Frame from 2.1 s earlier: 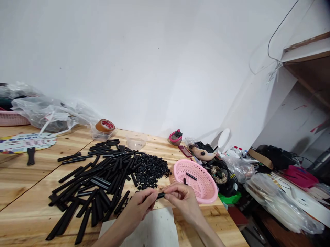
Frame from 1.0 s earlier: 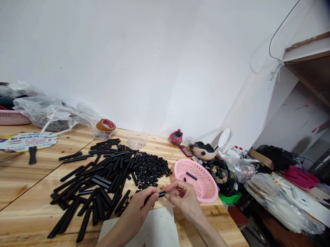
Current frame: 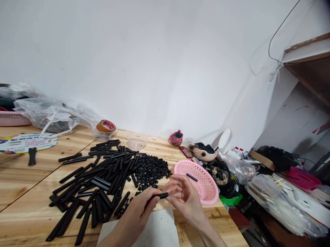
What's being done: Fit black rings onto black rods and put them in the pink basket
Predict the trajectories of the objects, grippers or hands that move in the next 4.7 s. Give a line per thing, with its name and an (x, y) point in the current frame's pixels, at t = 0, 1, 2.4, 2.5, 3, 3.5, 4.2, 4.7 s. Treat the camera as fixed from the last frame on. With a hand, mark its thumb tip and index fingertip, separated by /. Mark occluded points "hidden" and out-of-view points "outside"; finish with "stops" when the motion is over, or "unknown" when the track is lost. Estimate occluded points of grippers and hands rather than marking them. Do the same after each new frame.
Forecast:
black rod: (159, 196) (152, 199) (160, 205) (158, 202) (153, 196) (154, 197) (157, 209) (159, 200)
small black ring: (166, 195) hidden (165, 206) (164, 202) hidden hidden hidden hidden
left hand: (158, 198)/(164, 197) (162, 198)/(164, 197) (161, 205)/(166, 207) (161, 203)/(164, 205) (158, 192)/(153, 198) (158, 191)/(153, 200) (160, 215)/(156, 223) (159, 214)/(160, 220)
right hand: (168, 199)/(171, 179) (165, 202)/(165, 185) (164, 209)/(170, 204) (165, 203)/(169, 200) (162, 198)/(162, 203) (164, 195)/(161, 200) (158, 210)/(156, 204) (161, 213)/(156, 209)

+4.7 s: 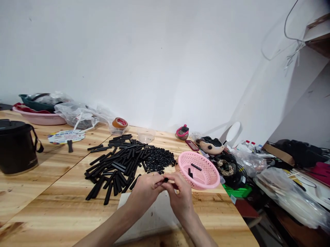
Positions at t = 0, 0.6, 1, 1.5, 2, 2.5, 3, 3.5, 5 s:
black rod: (164, 181) (160, 192) (163, 190) (193, 171) (199, 173) stops
black rod: (135, 182) (135, 182) (135, 182) (135, 182) (144, 176) (153, 170) (154, 172) stops
small black ring: hidden hidden hidden hidden (157, 178) (157, 173) (157, 176) (157, 176) (161, 173)
left hand: (162, 189)/(163, 194) (167, 188)/(157, 195) (168, 179)/(161, 194) (138, 171)/(136, 175) (139, 177)/(139, 178) (155, 171)/(154, 171) (156, 173)/(154, 174) (155, 170)/(152, 170) (157, 173)/(158, 174)
right hand: (164, 188)/(160, 184) (159, 180)/(160, 186) (164, 181)/(162, 185) (190, 162)/(191, 157) (161, 179)/(157, 177) (162, 178)/(157, 179) (161, 178)/(157, 179) (162, 178)/(158, 177) (161, 174)/(163, 171)

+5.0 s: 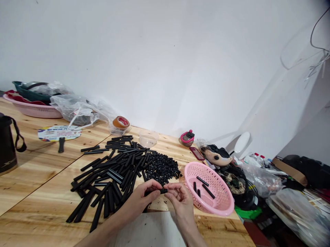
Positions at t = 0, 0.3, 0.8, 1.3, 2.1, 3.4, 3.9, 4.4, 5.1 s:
left hand: (161, 191)/(162, 191) (162, 190)/(162, 192) (162, 191)/(161, 193) (161, 188)/(160, 193) (156, 183)/(157, 182) (164, 198)/(168, 192) (166, 197)/(170, 191) (165, 199)/(169, 190) (165, 197)/(169, 194)

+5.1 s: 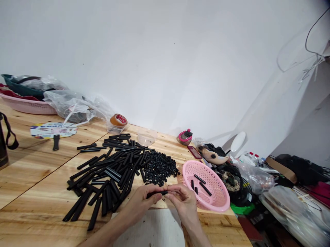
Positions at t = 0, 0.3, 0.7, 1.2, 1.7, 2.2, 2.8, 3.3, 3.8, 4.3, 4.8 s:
black rod: (157, 193) (157, 194) (156, 194) (157, 193) (156, 193) (155, 191) (162, 194) (161, 200) (157, 207) (160, 207) (198, 178)
left hand: (164, 195)/(168, 191) (164, 194)/(168, 191) (164, 193)/(167, 193) (163, 193)/(166, 191) (160, 194)/(160, 194) (160, 192)/(157, 192) (172, 203)/(170, 201) (165, 219)/(167, 224) (166, 220)/(160, 225) (168, 221)/(164, 227) (142, 178)/(148, 181)
right hand: (166, 195)/(167, 190) (167, 195)/(167, 190) (165, 195)/(167, 187) (167, 193)/(169, 185) (163, 194)/(166, 189) (163, 192)/(165, 185) (170, 196)/(166, 189) (167, 216)/(163, 215) (161, 209)/(162, 209) (166, 216)/(166, 216) (200, 181)/(197, 174)

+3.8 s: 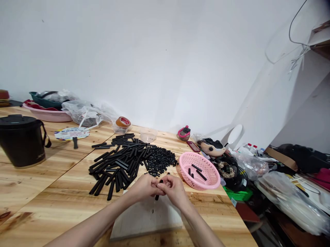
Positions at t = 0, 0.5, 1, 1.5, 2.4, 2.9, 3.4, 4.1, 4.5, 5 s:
black rod: (159, 190) (162, 191) (194, 166) (193, 173) stops
black rod: (146, 165) (146, 165) hidden hidden (155, 173) (155, 174) (155, 175) (155, 177) (155, 178) (155, 180)
small black ring: hidden hidden hidden (158, 173) (163, 170) (162, 171) (163, 172) (162, 174) (162, 176) (162, 178)
left hand: (163, 192)/(159, 196) (165, 193)/(162, 197) (144, 166)/(149, 168) (149, 166)/(151, 167) (159, 173)/(160, 174) (157, 174)/(160, 173) (157, 174)/(160, 174) (156, 175)/(161, 175) (156, 177)/(159, 179) (158, 178)/(159, 183)
right hand: (159, 184)/(160, 185) (163, 189)/(163, 189) (190, 164)/(188, 159) (162, 176)/(158, 175) (162, 173)/(164, 167) (162, 173)/(164, 169) (163, 174)/(165, 169) (162, 176)/(164, 172) (161, 178)/(164, 174) (163, 181)/(164, 177)

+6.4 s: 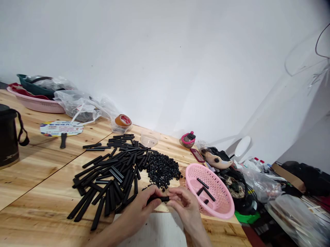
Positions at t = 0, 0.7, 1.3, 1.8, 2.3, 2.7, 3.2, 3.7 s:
black rod: (158, 199) (157, 207) (163, 203) (162, 217) (161, 221) (171, 226) (178, 219) (211, 174)
small black ring: (168, 198) (165, 209) hidden hidden hidden hidden hidden hidden
left hand: (161, 200)/(162, 202) (159, 209)/(161, 211) (169, 206)/(168, 203) (168, 218)/(169, 228) (168, 226)/(168, 236) (181, 223)/(167, 228) (179, 222)/(174, 228) (130, 187)/(140, 189)
right hand: (167, 203)/(168, 195) (164, 213)/(169, 208) (172, 198)/(168, 195) (165, 217)/(166, 204) (165, 224)/(171, 197) (172, 212)/(174, 192) (186, 207)/(187, 188) (198, 183)/(195, 177)

